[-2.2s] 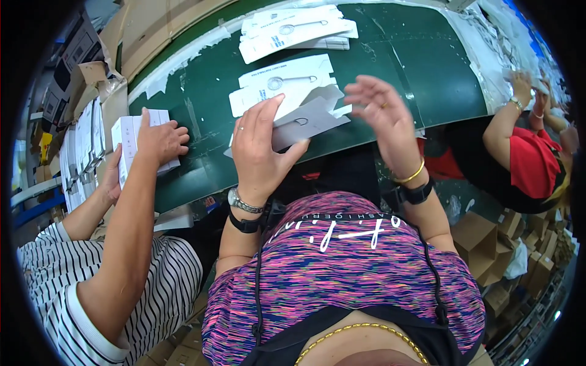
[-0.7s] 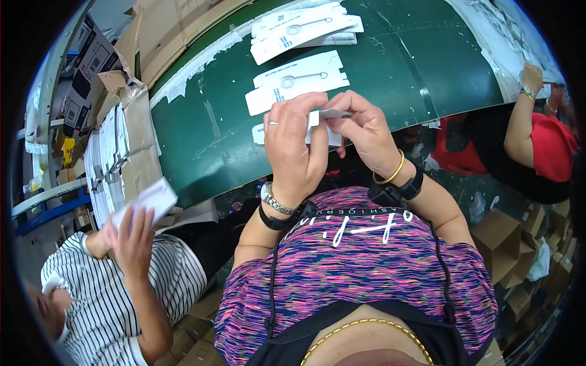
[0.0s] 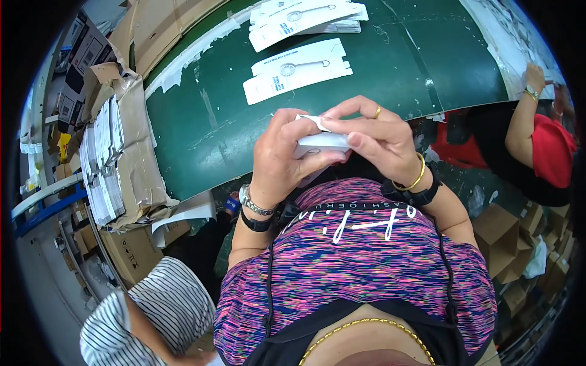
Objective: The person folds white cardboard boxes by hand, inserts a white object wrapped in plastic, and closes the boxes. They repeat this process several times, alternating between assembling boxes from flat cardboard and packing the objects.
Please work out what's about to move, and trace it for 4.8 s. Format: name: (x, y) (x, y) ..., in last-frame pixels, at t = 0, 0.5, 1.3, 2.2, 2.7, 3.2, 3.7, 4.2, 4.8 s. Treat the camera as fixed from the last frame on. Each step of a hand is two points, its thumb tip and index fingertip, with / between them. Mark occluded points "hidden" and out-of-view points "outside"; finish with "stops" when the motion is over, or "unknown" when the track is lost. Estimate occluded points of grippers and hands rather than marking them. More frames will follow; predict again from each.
white cardboard box: (320, 137) (324, 161) (322, 159) (455, 14) (455, 14) (455, 14) hidden hidden hidden
white cardboard box: (298, 70) (298, 70) (298, 70) (305, 77) (312, 107) (316, 130) (321, 140) (312, 115) (315, 116)
left hand: (341, 160)/(315, 117) (334, 183)/(326, 128) (336, 183)/(323, 120) (325, 116)/(305, 86) (332, 149)/(335, 111) (343, 154)/(339, 102) (339, 167)/(338, 110) (324, 140)/(309, 95) (327, 126)/(295, 92)
right hand: (345, 134)/(331, 123) (339, 163)/(325, 139) (333, 158)/(327, 143) (380, 113)/(371, 109) (371, 119)/(367, 127) (368, 123)/(367, 138) (366, 127)/(362, 114) (360, 127)/(356, 88) (326, 143)/(326, 105)

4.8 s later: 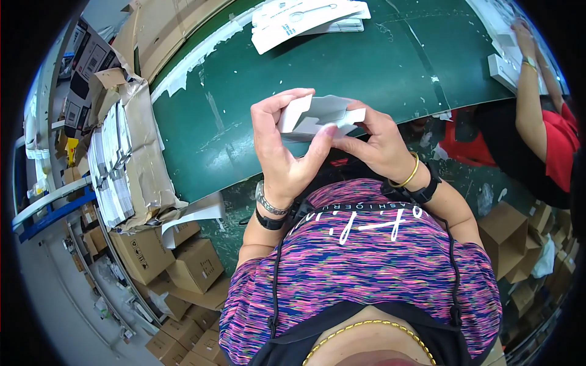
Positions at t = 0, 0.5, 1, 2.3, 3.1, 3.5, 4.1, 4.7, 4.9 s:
white cardboard box: (319, 119) (303, 128) (331, 128) (322, 159) (367, 8) hidden hidden hidden hidden
white cardboard box: (305, 19) (305, 19) (305, 19) (305, 19) (305, 19) (305, 19) (318, 25) (321, 126) (322, 132)
left hand: (331, 129)/(298, 95) (288, 121)/(291, 106) (349, 145)/(330, 100) (339, 185)/(321, 129) (276, 144)/(246, 109) (314, 65)/(306, 49) (296, 61)/(298, 42) (341, 151)/(324, 93) (339, 157)/(334, 100)
right hand: (331, 145)/(330, 107) (332, 140)/(318, 107) (346, 111)/(341, 107) (335, 162)/(329, 146) (415, 65)/(410, 45) (382, 105)/(377, 101) (386, 96)/(375, 93) (362, 116)/(356, 91) (368, 119)/(364, 104)

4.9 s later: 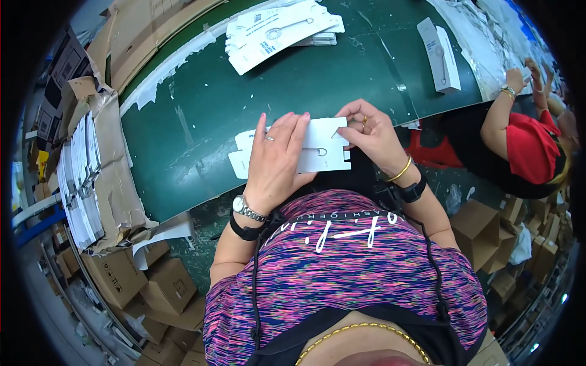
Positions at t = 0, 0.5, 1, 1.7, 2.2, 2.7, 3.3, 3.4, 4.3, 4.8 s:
white cardboard box: (298, 146) (288, 138) (290, 138) (292, 145) (312, 144) (297, 154) (292, 167) stops
left hand: (311, 170)/(308, 114) (299, 157)/(288, 116) (306, 159)/(282, 112) (278, 138)/(279, 121) (324, 168)/(313, 119) (320, 173)/(291, 133) (311, 187)/(299, 139) (310, 186)/(300, 139) (316, 181)/(297, 136) (314, 175)/(295, 134)
right hand: (340, 131)/(336, 116) (339, 132)/(333, 104) (311, 156)/(305, 128) (314, 146)/(296, 129) (329, 126)/(329, 126) (320, 155)/(310, 131) (311, 166)/(304, 152) (311, 165)/(304, 151) (307, 165)/(294, 148) (304, 164)/(291, 146)

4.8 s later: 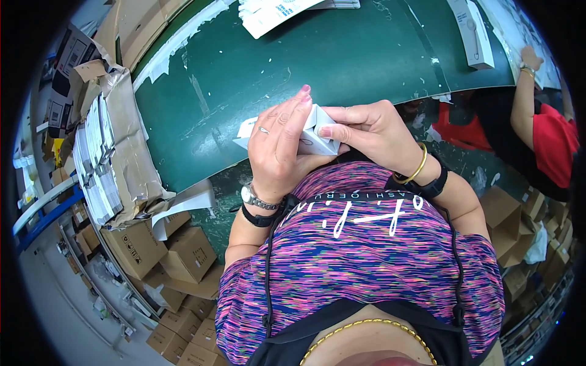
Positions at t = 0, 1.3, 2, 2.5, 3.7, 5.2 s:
white cardboard box: (286, 11) (286, 11) (339, 64) (315, 87) (324, 76) (325, 105)
left hand: (337, 143)/(315, 98) (297, 43)/(289, 22) (287, 96)/(295, 84) (322, 120)/(301, 76) (330, 96)/(295, 47) (346, 137)/(326, 84)
right hand: (325, 131)/(312, 111) (396, 66)/(385, 60) (381, 57)/(361, 56) (365, 82)/(363, 53) (348, 98)/(342, 60) (346, 91)/(344, 88)

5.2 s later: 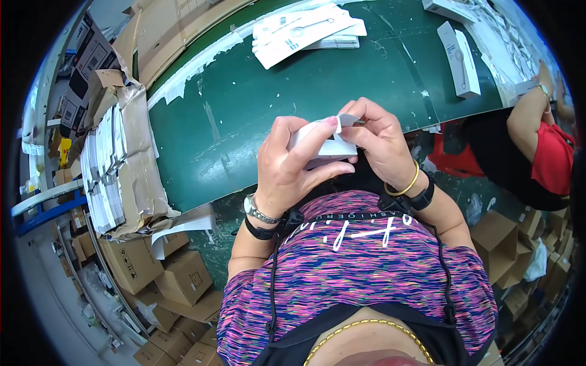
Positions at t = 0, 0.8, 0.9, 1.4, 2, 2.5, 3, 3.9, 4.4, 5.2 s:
white cardboard box: (325, 139) (315, 168) (316, 170) (320, 167) (316, 156) (433, 11) (463, 49) stops
white cardboard box: (304, 35) (304, 35) (304, 35) (304, 35) (304, 35) (304, 35) (304, 35) (306, 33) (330, 110) (325, 158)
left hand: (343, 168)/(326, 122) (330, 192)/(322, 130) (331, 193)/(325, 136) (333, 190)/(326, 128) (326, 185)/(298, 108) (285, 97)/(266, 80) (310, 66)/(300, 53) (291, 56)/(290, 41) (296, 134)/(304, 112) (321, 175)/(329, 123)
right hand: (343, 127)/(342, 124) (331, 170)/(318, 154) (331, 171)/(320, 155) (326, 166)/(319, 148) (329, 175)/(314, 135) (442, 64)/(437, 49) (429, 70)/(463, 53) (438, 91)/(460, 67) (365, 98)/(363, 83) (344, 139)/(336, 121)

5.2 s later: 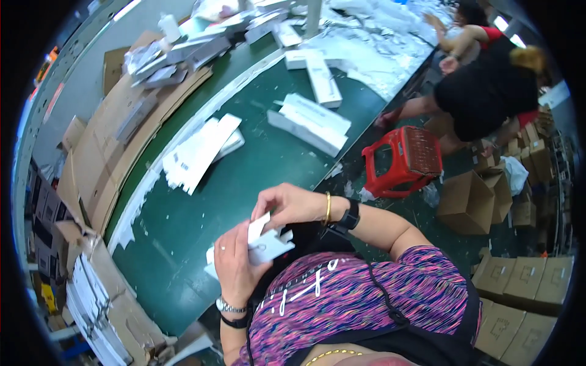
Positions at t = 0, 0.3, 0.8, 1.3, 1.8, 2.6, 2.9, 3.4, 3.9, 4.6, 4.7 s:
white cardboard box: (259, 245) (238, 217) (235, 226) (231, 234) (256, 223) (257, 231) (254, 240) (256, 244) (251, 235) (251, 61) (251, 61)
left hand: (266, 258)/(247, 217) (250, 231)/(213, 202) (247, 230)/(217, 211) (224, 229)/(219, 218) (273, 242)/(240, 214) (274, 249)/(225, 210) (279, 254)/(242, 216) (282, 257)/(246, 218) (277, 263)/(225, 210) (216, 166)/(206, 153) (210, 162)/(202, 149)
right hand: (266, 223)/(253, 212) (261, 225)/(248, 200) (258, 234)/(246, 211) (254, 229)/(240, 219) (263, 211)/(258, 210) (261, 234)/(249, 218) (268, 240)/(253, 229) (265, 240)/(255, 229) (269, 244)/(253, 227) (289, 187)/(280, 184) (288, 192)/(280, 189)

